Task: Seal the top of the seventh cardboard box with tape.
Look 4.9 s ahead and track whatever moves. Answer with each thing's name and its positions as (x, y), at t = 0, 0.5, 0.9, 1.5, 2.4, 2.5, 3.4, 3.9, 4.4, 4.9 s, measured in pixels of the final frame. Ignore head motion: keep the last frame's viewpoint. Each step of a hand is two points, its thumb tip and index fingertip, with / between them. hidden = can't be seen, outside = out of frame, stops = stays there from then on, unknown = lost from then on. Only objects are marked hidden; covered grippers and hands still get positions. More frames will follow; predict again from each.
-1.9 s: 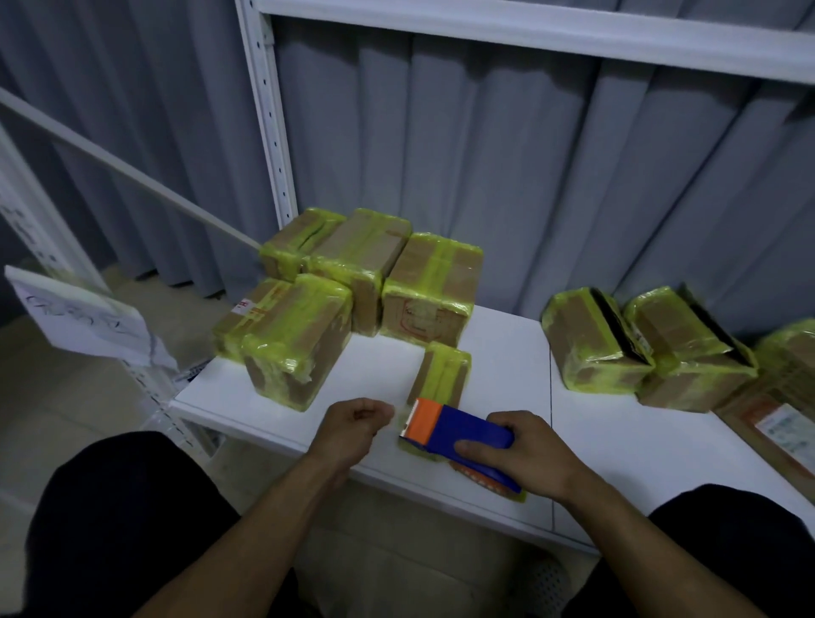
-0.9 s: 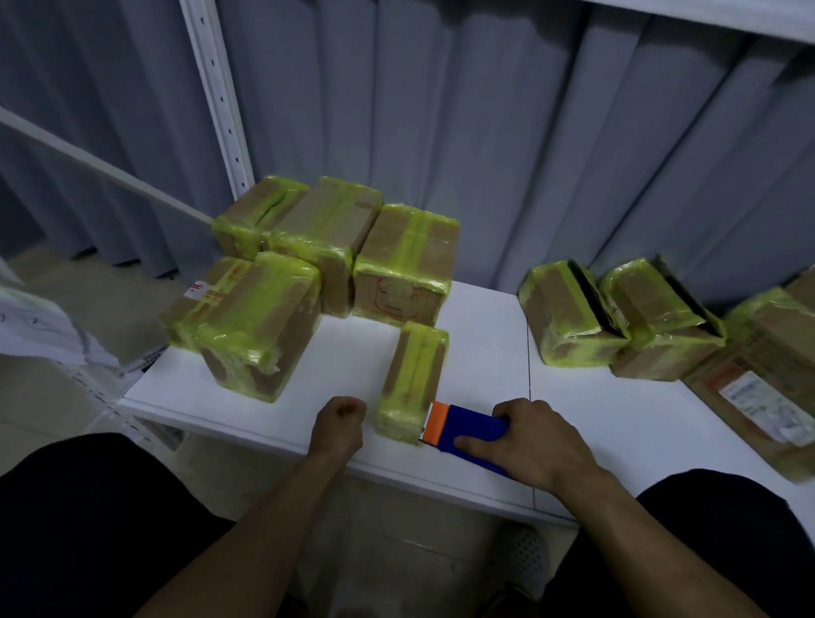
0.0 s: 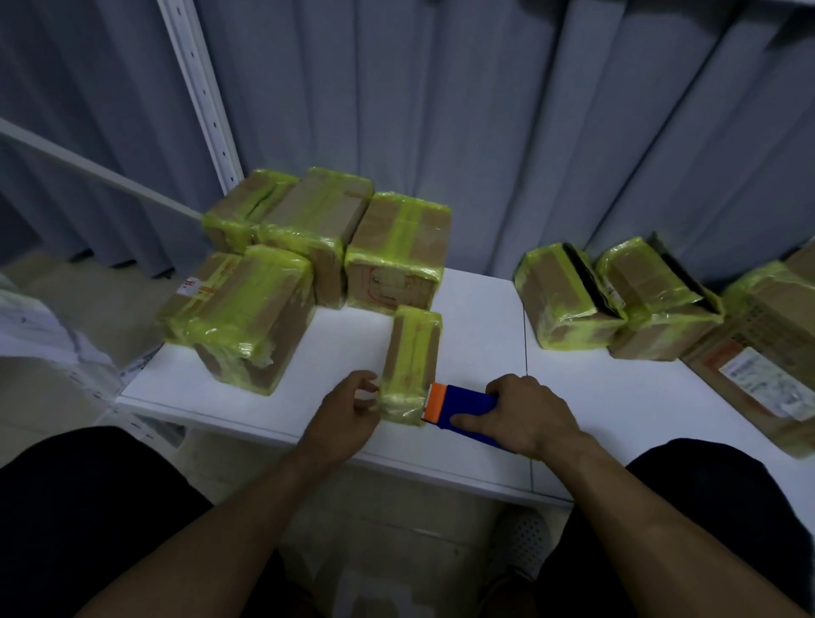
blue and orange tape dispenser: (469, 410) (468, 410) (465, 408) (450, 413) (487, 431) (486, 430) (457, 422) (455, 405) (481, 385) (486, 382)
small narrow yellow-taped cardboard box: (410, 364) (411, 362) (414, 357) (411, 353) (418, 359) (418, 360) (420, 359) (418, 360) (409, 352) (384, 415)
left hand: (380, 409)/(380, 378) (394, 419)/(393, 399) (397, 399)/(392, 387) (382, 419)/(401, 392) (404, 403)/(400, 398) (401, 402)/(399, 397) (395, 412)/(401, 399) (406, 407)/(405, 398) (419, 401)/(387, 371) (356, 394)/(369, 360)
right hand: (452, 417)/(484, 404) (454, 416)/(483, 402) (453, 414)/(481, 402) (437, 418)/(462, 403) (478, 437)/(508, 440) (478, 437)/(508, 440) (443, 428)/(474, 419) (444, 412)/(473, 399) (467, 388)/(504, 401) (476, 385)/(506, 403)

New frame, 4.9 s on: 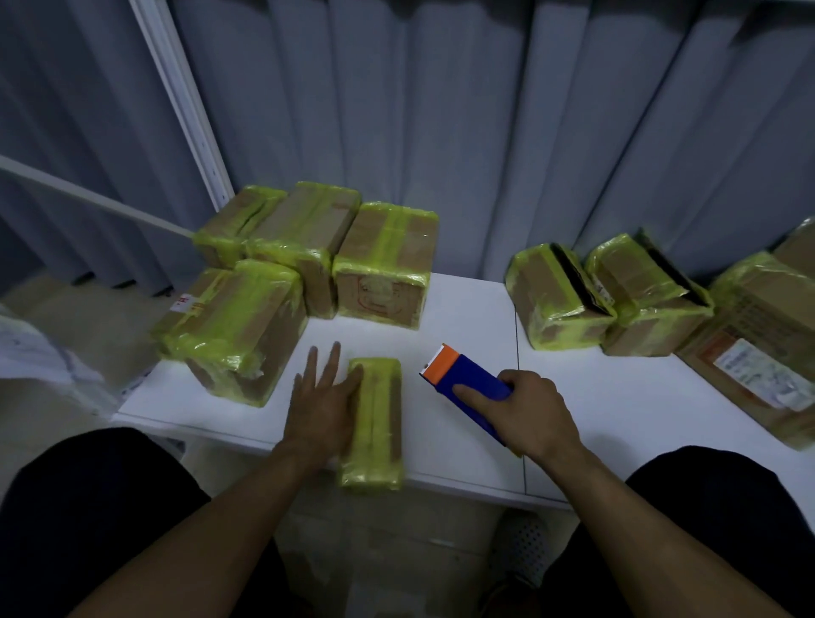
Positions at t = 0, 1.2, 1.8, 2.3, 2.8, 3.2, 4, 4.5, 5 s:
blue and orange tape dispenser: (469, 385) (482, 400) (478, 444) (464, 442) (462, 436) (435, 431) (439, 419) (447, 424) (451, 428)
small narrow yellow-taped cardboard box: (373, 422) (417, 375) stops
left hand: (344, 402)/(357, 368) (392, 397)/(395, 381) (401, 414)/(413, 422) (385, 409)/(391, 412) (348, 404)/(352, 403) (346, 406)/(349, 409) (382, 413)/(372, 405) (397, 432)/(399, 407) (395, 431)/(398, 409)
right hand: (458, 388)/(490, 404) (485, 403)/(510, 424) (471, 462)/(489, 454) (454, 459)/(488, 457) (454, 439)/(490, 447) (418, 429)/(461, 429) (423, 417)/(464, 412) (432, 422)/(469, 414) (435, 428)/(472, 427)

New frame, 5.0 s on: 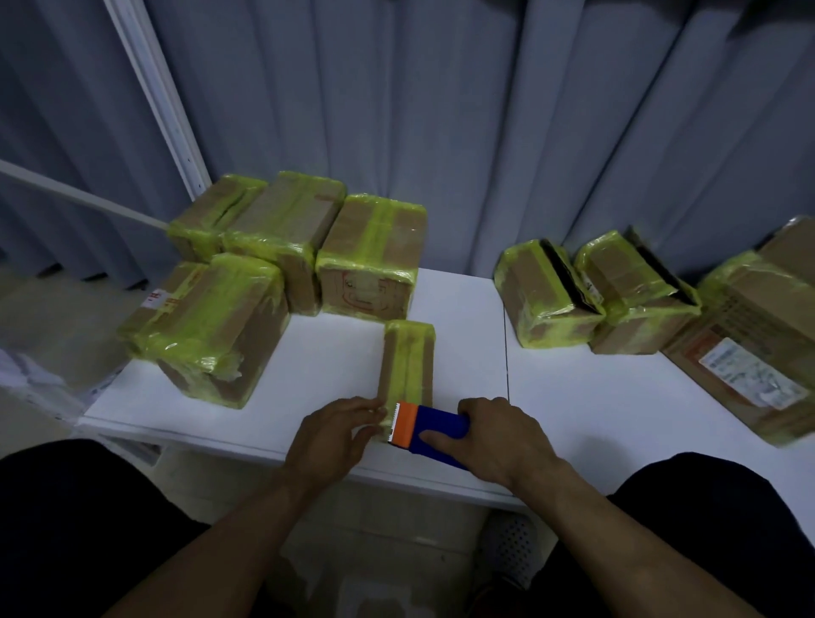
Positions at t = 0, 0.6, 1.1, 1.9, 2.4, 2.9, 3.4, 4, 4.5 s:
blue and orange tape dispenser: (438, 432) (459, 438) (453, 446) (461, 471) (466, 471) (434, 456) (416, 448) (420, 400) (374, 367)
small narrow yellow-taped cardboard box: (406, 375) (402, 381) (402, 380) (365, 398) (365, 394) (375, 391) (370, 386) (342, 374) (291, 336)
left hand: (381, 434)/(384, 412) (377, 431)/(392, 400) (396, 434)/(395, 410) (346, 450)/(358, 422) (365, 466)/(385, 429) (365, 469)/(373, 444) (379, 459)/(375, 426) (338, 421)/(331, 409) (298, 403)/(301, 345)
right hand: (422, 433)/(460, 431) (443, 440)/(481, 434) (440, 445)/(477, 446) (449, 473)/(488, 473) (455, 479)/(489, 467) (419, 469)/(460, 451) (403, 454)/(443, 435) (405, 410)/(449, 408) (358, 373)/(395, 390)

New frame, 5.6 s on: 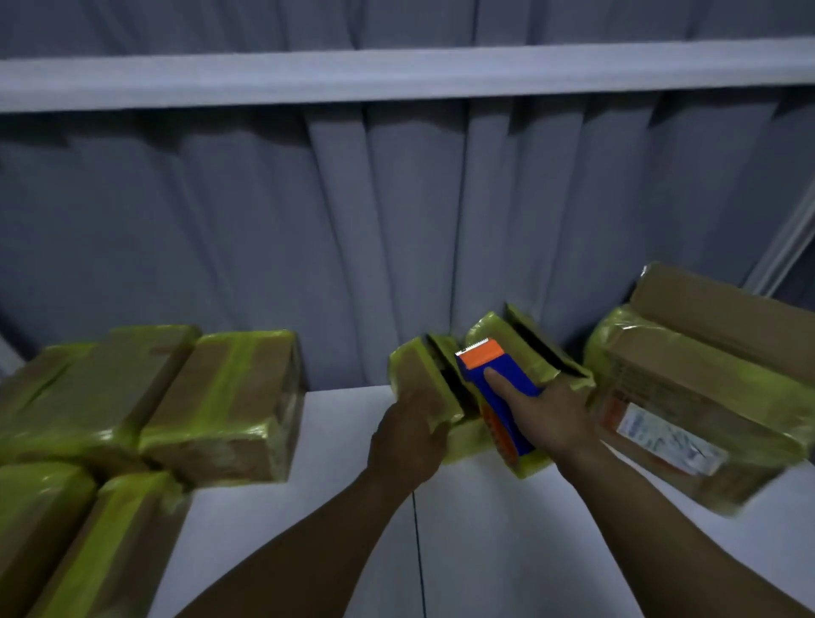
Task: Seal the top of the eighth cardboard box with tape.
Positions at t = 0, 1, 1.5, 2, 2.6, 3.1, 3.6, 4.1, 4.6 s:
blue and orange tape dispenser: (499, 386) (407, 448) (352, 472) (334, 502) (312, 533) (274, 527) (271, 544) (280, 566) (299, 573)
medium yellow-taped cardboard box: (436, 395) (378, 545) (328, 576) (327, 593) outside stops
left hand: (450, 423)/(440, 399) (316, 547)/(344, 531) (278, 561)/(286, 521) (274, 587)/(278, 538) (236, 579)/(238, 562) (176, 532)/(197, 539) (195, 544)/(199, 559) (174, 555)/(173, 571) (175, 600)/(183, 606)
right hand: (488, 371)/(507, 408) (382, 428)/(425, 469) (331, 454)/(374, 489) (311, 485)/(356, 512) (285, 521)/(339, 542) (244, 536)/(299, 537) (249, 548)/(296, 559) (237, 576)/(316, 560) (254, 586)/(334, 555)

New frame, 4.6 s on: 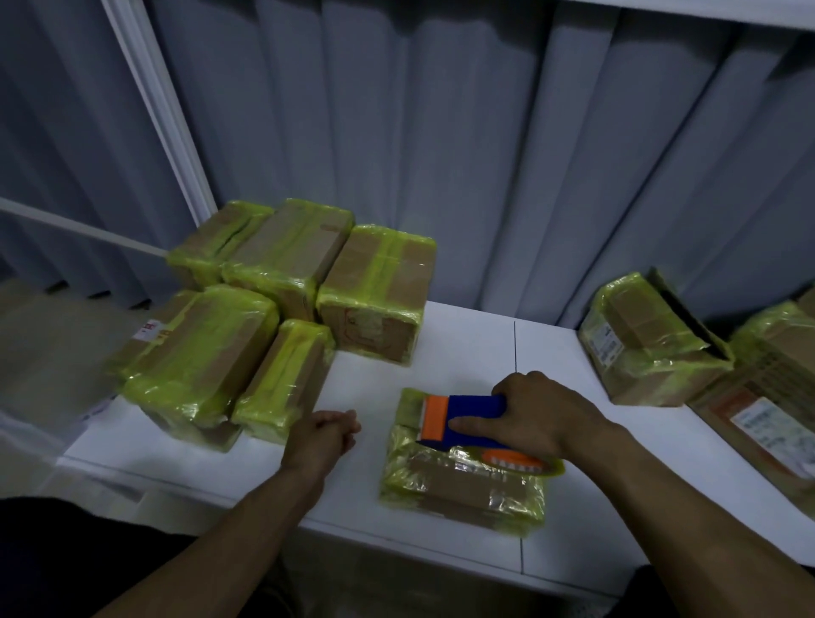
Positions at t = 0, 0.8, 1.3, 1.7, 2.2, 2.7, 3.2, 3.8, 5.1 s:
blue and orange tape dispenser: (476, 424) (464, 432) (462, 434) (462, 441) (439, 426) (470, 436) (464, 442) (466, 447) (539, 488)
medium yellow-taped cardboard box: (463, 468) (463, 468) (463, 468) (459, 473) (435, 466) (443, 470) (418, 465) (424, 469) (462, 470)
left hand: (351, 417)/(355, 423) (381, 445)/(373, 449) (396, 422)/(401, 447) (391, 430)/(394, 458) (378, 422)/(371, 421) (389, 424)/(385, 423) (366, 420)/(365, 421) (413, 502)/(399, 415) (420, 472)/(445, 421)
right hand: (451, 420)/(497, 423) (435, 437)/(482, 426) (434, 433)/(484, 428) (454, 431)/(485, 437) (432, 407)/(459, 431) (465, 414)/(483, 436) (455, 419)/(477, 438) (455, 417)/(485, 450) (538, 472)/(555, 503)

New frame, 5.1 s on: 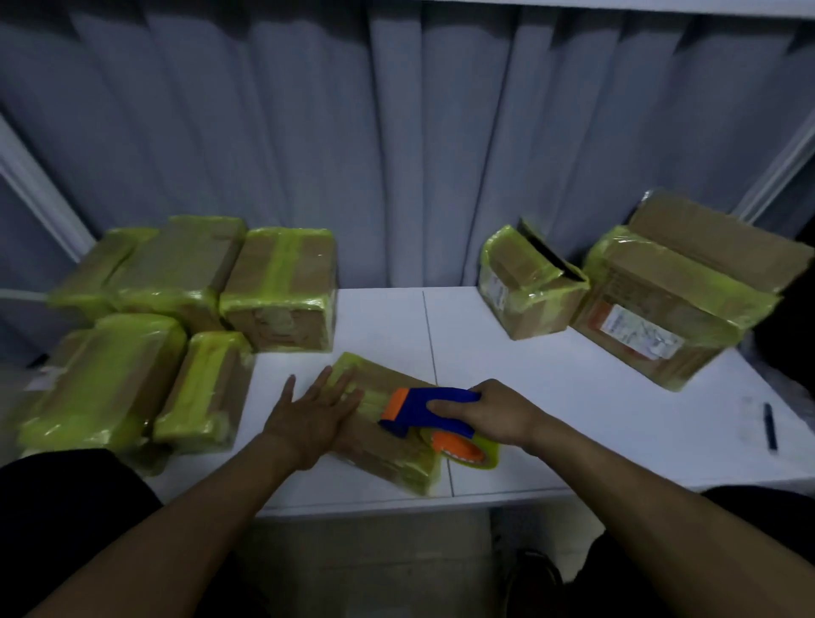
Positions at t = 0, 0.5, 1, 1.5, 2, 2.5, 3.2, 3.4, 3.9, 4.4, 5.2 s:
blue and orange tape dispenser: (437, 415) (411, 409) (434, 419) (384, 409) (403, 412) (405, 420) (432, 435) (434, 436) (458, 448) (448, 453) (417, 438)
medium yellow-taped cardboard box: (379, 423) (351, 420) (356, 419) (308, 408) (311, 406) (310, 398) (317, 399) (318, 400) (322, 397) stops
left hand: (344, 436)/(360, 387) (372, 448)/(353, 391) (371, 446)/(352, 390) (349, 441)/(327, 382) (360, 443)/(330, 385) (370, 449)/(350, 390) (362, 450)/(366, 395) (360, 451)/(369, 399) (364, 458)/(372, 399) (390, 425)/(373, 399) (353, 417)/(357, 396)
right hand: (431, 403)/(453, 425) (407, 396)/(427, 419) (424, 409)/(447, 429) (372, 400)/(391, 418) (398, 400)/(415, 419) (396, 414)/(418, 428) (414, 423)/(447, 444) (412, 424)/(446, 443) (442, 436)/(471, 459) (420, 443)/(454, 454) (390, 431)/(426, 443)

